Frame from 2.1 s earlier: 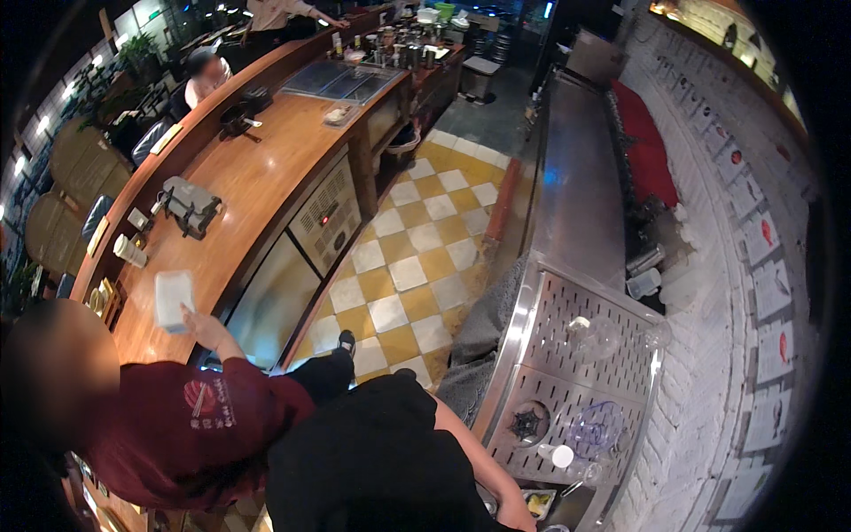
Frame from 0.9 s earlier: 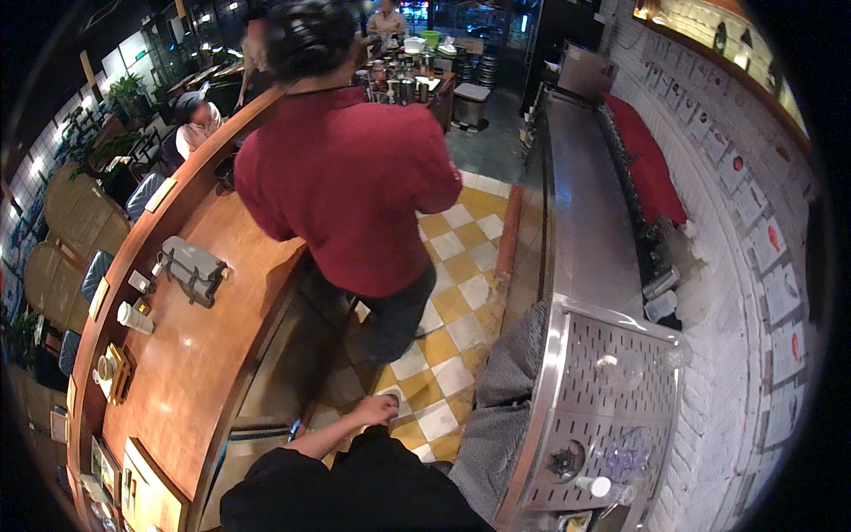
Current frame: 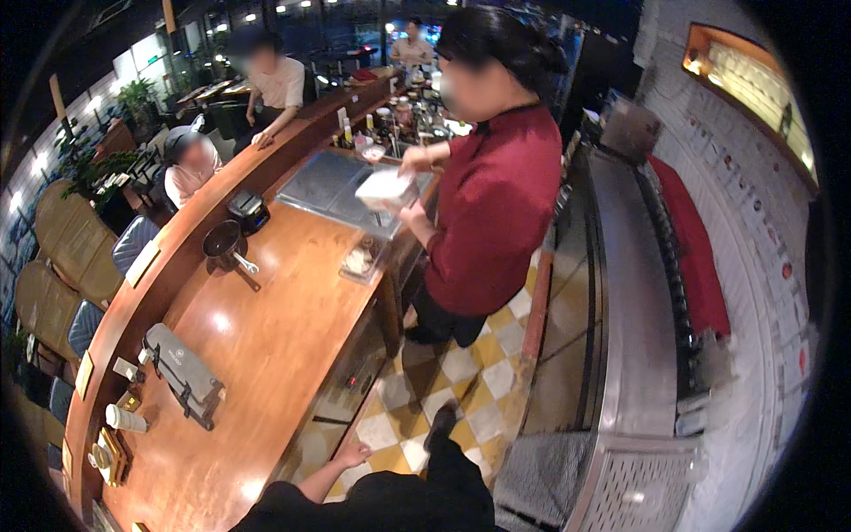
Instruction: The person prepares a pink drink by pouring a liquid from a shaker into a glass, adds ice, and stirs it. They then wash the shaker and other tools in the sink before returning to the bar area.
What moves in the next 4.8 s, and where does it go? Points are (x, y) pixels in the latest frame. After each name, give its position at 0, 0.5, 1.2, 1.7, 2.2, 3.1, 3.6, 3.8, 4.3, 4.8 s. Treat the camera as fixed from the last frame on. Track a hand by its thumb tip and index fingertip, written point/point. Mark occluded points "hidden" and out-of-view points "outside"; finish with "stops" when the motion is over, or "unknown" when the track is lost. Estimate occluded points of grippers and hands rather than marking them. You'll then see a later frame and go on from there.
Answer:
steel shaker tin: hidden hidden (523, 404) (518, 389) (521, 382) (526, 354) (527, 339) (531, 338) (522, 333) (523, 342)
small steel shaker lid: hidden hidden (359, 358) (374, 357) (383, 368) (363, 441) (376, 407) hidden hidden hidden
left hand: (373, 451)/(368, 452) (352, 435)/(345, 435) (366, 359)/(361, 354) (377, 359)/(374, 351) (393, 368)/(387, 362) (374, 405)/(366, 411) (379, 396)/(372, 399) (390, 413)/(385, 416) (448, 455)/(444, 465) (422, 451)/(417, 459)
right hand: (485, 472)/(490, 471) (542, 412)/(545, 406) (519, 402)/(524, 403) (527, 371)/(530, 371) (521, 384)/(528, 386) (522, 406)/(525, 405) (520, 341)/(521, 330) (526, 345)/(524, 343) (521, 334)/(525, 336) (523, 346)/(529, 343)

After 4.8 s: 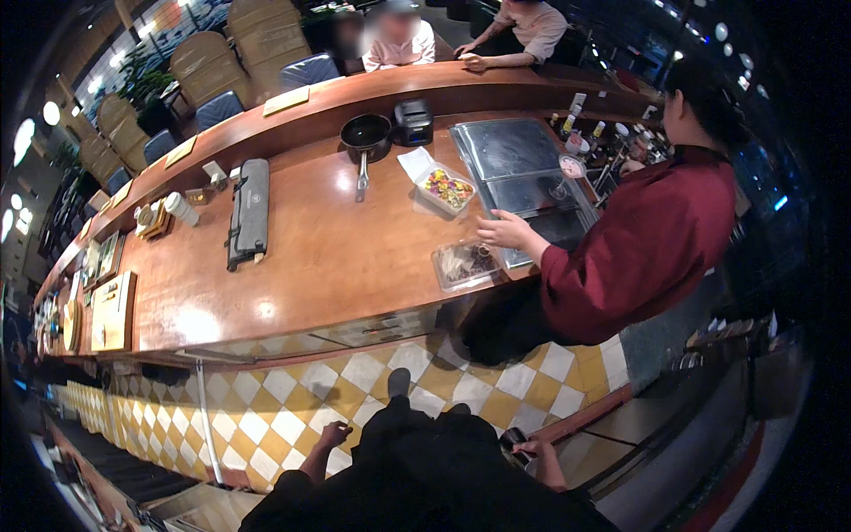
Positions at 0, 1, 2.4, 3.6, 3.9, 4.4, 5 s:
steel shaker tin: (516, 447) (475, 481) (609, 433) (755, 315) (748, 289) (742, 247) (729, 216)
small steel shaker lid: hidden (322, 376) (623, 375) hidden hidden hidden hidden
left hand: (353, 429)/(347, 428) (342, 363)/(339, 367) (626, 383)/(624, 375) (637, 346)/(627, 342) (630, 357)/(617, 355) (613, 335)/(601, 340) (620, 301)/(614, 304)
right hand: (510, 451)/(519, 452) (467, 476)/(466, 479) (642, 425)/(621, 420) (774, 314)/(768, 294) (763, 291)/(749, 275) (762, 243)/(752, 226) (742, 203)/(730, 198)

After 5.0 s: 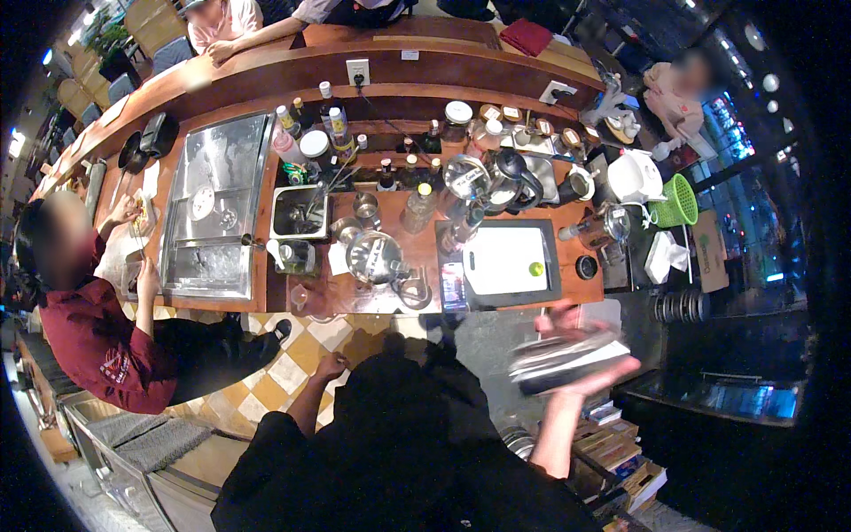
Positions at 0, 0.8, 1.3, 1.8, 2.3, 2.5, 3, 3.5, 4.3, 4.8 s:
steel shaker tin: (569, 362) (517, 256) (510, 242) hidden hidden hidden hidden hidden hidden hidden
dark metal mixing cup: (414, 291) (416, 313) (429, 382) (348, 463) (249, 516) (213, 513) (137, 480) (55, 441) (71, 440) (77, 446)
metal strainer coil spring: hidden (416, 305) (433, 370) (350, 451) (239, 510) (203, 505) (125, 477) hidden hidden hidden
left hand: (351, 359)/(347, 358) (431, 326)/(402, 308) (449, 384)/(403, 380) (374, 458)/(323, 457) (262, 507)/(238, 522) (221, 504)/(203, 515) (140, 474)/(133, 483) (57, 438)/(54, 444) (69, 432)/(72, 446) (73, 437)/(81, 452)
right hand: (622, 360)/(584, 333) (507, 266)/(525, 237) (502, 299)/(507, 284) (369, 459)/(328, 434) (253, 514)/(227, 502) (208, 506)/(190, 495) (128, 479)/(121, 474) unknown

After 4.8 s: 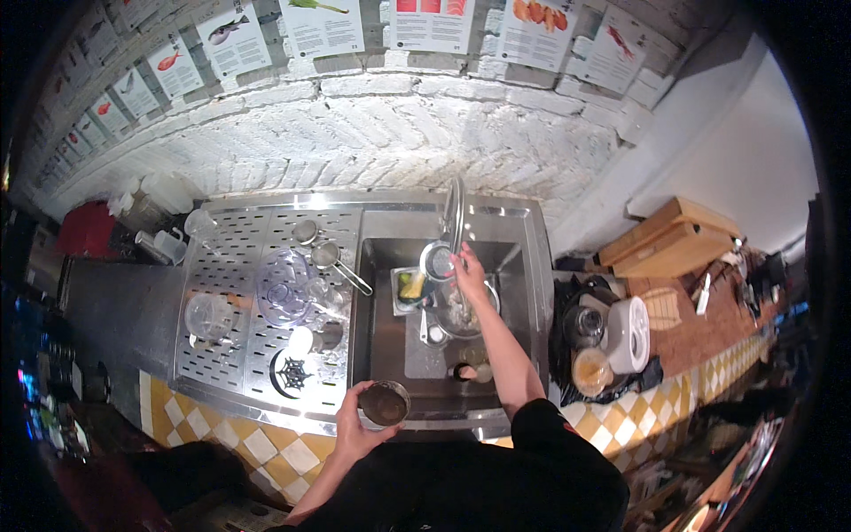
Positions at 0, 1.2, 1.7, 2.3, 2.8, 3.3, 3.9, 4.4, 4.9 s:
dark metal mixing cup: (382, 404) (408, 340) stops
metal strainer coil spring: hidden (448, 284) (448, 285) (444, 289) (441, 301) (442, 291) (442, 291) (435, 299) (436, 292)
left hand: (401, 425)/(370, 386) (424, 358)/(400, 321) (425, 359)/(403, 323) stops
right hand: (451, 258)/(453, 254) (444, 274)/(443, 279) (441, 267)/(440, 273) (446, 258)/(443, 263) (463, 260)/(451, 283) (464, 253)/(448, 272) (455, 261)/(456, 262) (455, 271)/(449, 272) (459, 272)/(453, 271)

